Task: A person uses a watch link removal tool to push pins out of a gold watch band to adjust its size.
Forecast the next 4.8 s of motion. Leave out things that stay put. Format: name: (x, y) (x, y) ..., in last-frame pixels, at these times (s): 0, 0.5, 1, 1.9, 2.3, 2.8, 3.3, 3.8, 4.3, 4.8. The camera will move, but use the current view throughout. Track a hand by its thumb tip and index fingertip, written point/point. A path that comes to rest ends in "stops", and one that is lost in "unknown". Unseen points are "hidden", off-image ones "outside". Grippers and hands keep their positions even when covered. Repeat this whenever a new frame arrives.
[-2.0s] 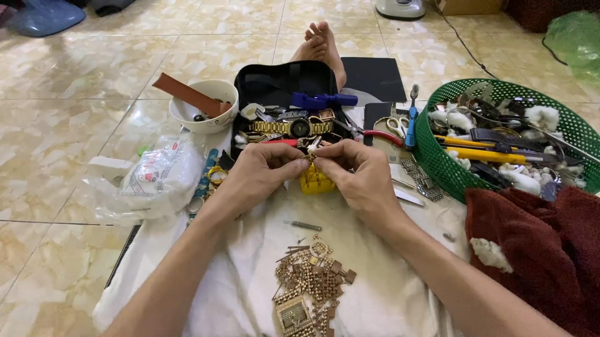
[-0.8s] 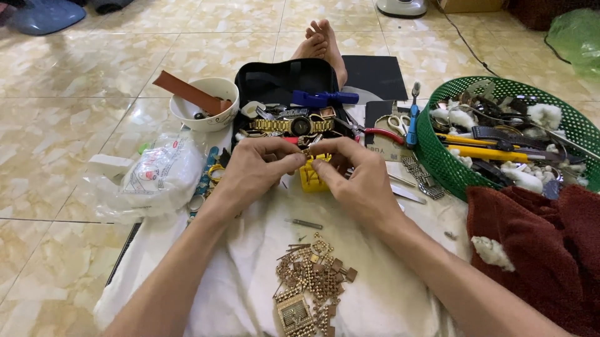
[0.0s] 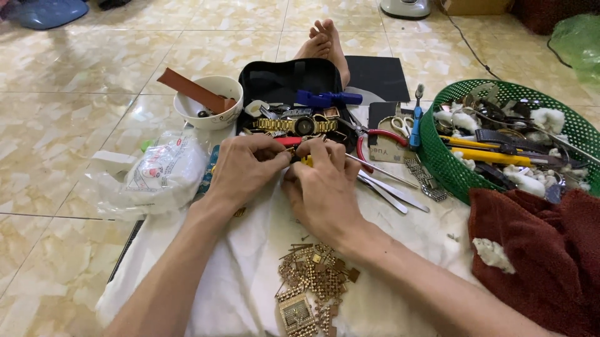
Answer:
small gold link-band watch: (287, 154) (290, 152) (295, 160) stops
left hand: (286, 156)/(286, 156) (288, 155)/(289, 152) (307, 161)/(309, 156) (309, 162)/(310, 157) (309, 161)/(309, 157) (307, 162)/(309, 157) (306, 160)/(311, 154) stops
right hand: (285, 184)/(289, 183) (318, 144)/(309, 144) (328, 144)/(317, 137) (326, 143)/(321, 133) (322, 146)/(332, 135) (316, 152)/(314, 142) (321, 148)/(315, 141) (317, 151)/(309, 144) (314, 151)/(309, 146) (315, 158)/(305, 151)

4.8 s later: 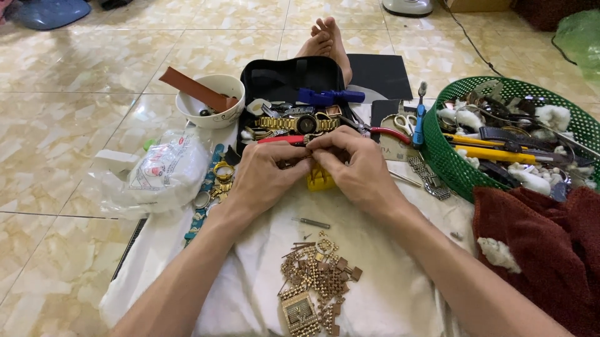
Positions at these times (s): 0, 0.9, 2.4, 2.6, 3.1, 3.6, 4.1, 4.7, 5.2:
right hand: (315, 157)/(306, 150) (320, 160)/(308, 152) (320, 157)/(317, 142) (321, 157)/(318, 142) (319, 158)/(313, 143) (320, 154)/(310, 140) (321, 155)/(313, 142) (318, 156)/(312, 149) (321, 154)/(309, 148)

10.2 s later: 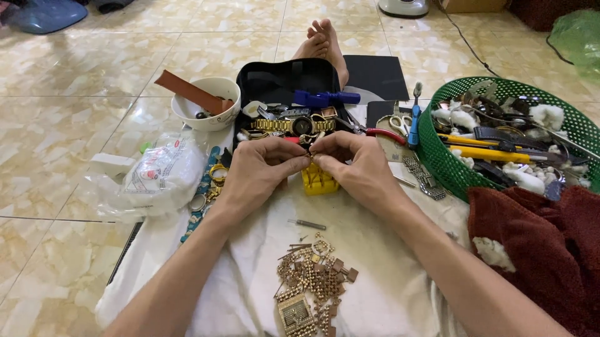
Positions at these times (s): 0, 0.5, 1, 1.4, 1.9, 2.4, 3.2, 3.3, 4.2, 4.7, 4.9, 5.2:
small metal watchmaker's hammer: (403, 183) (403, 183) (403, 183) (403, 183) (403, 183) (403, 183) (403, 183) (403, 183) (403, 183) (403, 183) (403, 183) (354, 158)
left hand: (306, 165)/(303, 157) (306, 167)/(304, 160) (306, 164)/(306, 156) (303, 162)/(305, 155) (306, 164)/(305, 154) (306, 166)/(303, 157) (299, 164)/(295, 145) (301, 163)/(295, 144) (308, 160)/(303, 147) (303, 161)/(303, 155) stops
right hand: (318, 162)/(309, 152) (319, 163)/(311, 153) (317, 164)/(309, 153) (316, 162)/(308, 151) (316, 164)/(307, 152) (317, 163)/(309, 154) (316, 166)/(300, 154) (318, 164)/(302, 155) (322, 161)/(315, 147) (322, 157)/(315, 148) (322, 156)/(315, 148) (357, 147)/(356, 141)

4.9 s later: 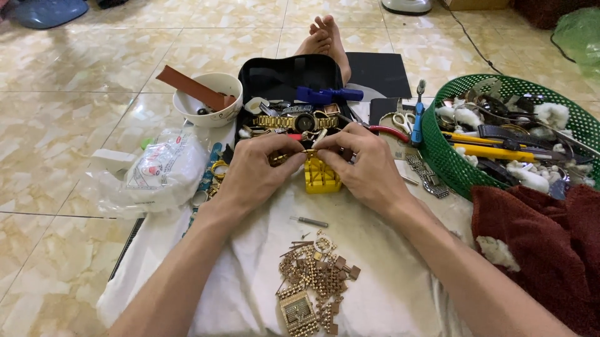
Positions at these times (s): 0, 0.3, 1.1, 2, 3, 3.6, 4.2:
small metal watchmaker's hammer: (409, 181) (355, 155) (366, 141) (360, 146) (365, 138) stops
right hand: (322, 154)/(316, 146) (358, 145)/(356, 139) (383, 148)/(370, 142) (384, 154)/(365, 150) (384, 151)/(372, 140) stops

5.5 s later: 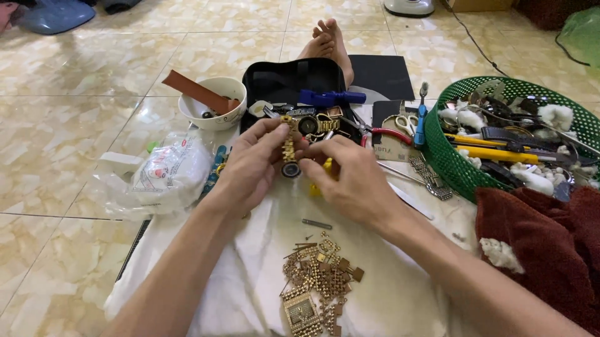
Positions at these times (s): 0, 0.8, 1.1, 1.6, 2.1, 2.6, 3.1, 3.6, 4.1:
small gold link-band watch: (290, 155) (304, 168) (304, 167) (301, 165) (300, 169) stops
left hand: (284, 124)/(288, 122) (292, 186)/(314, 154) (298, 181)/(305, 152) (303, 154)/(305, 140) (311, 159)/(308, 138) (314, 160)/(309, 139) (310, 159)/(307, 141) (307, 152)/(309, 136) (306, 153)/(307, 142)
right hand: (301, 165)/(303, 156) (325, 143)/(325, 129) (324, 148)/(321, 135) (319, 152)/(329, 132) (318, 152)/(317, 134) (312, 153)/(320, 132) (307, 156)/(309, 142) (314, 150)/(311, 140) (310, 152)/(310, 142)

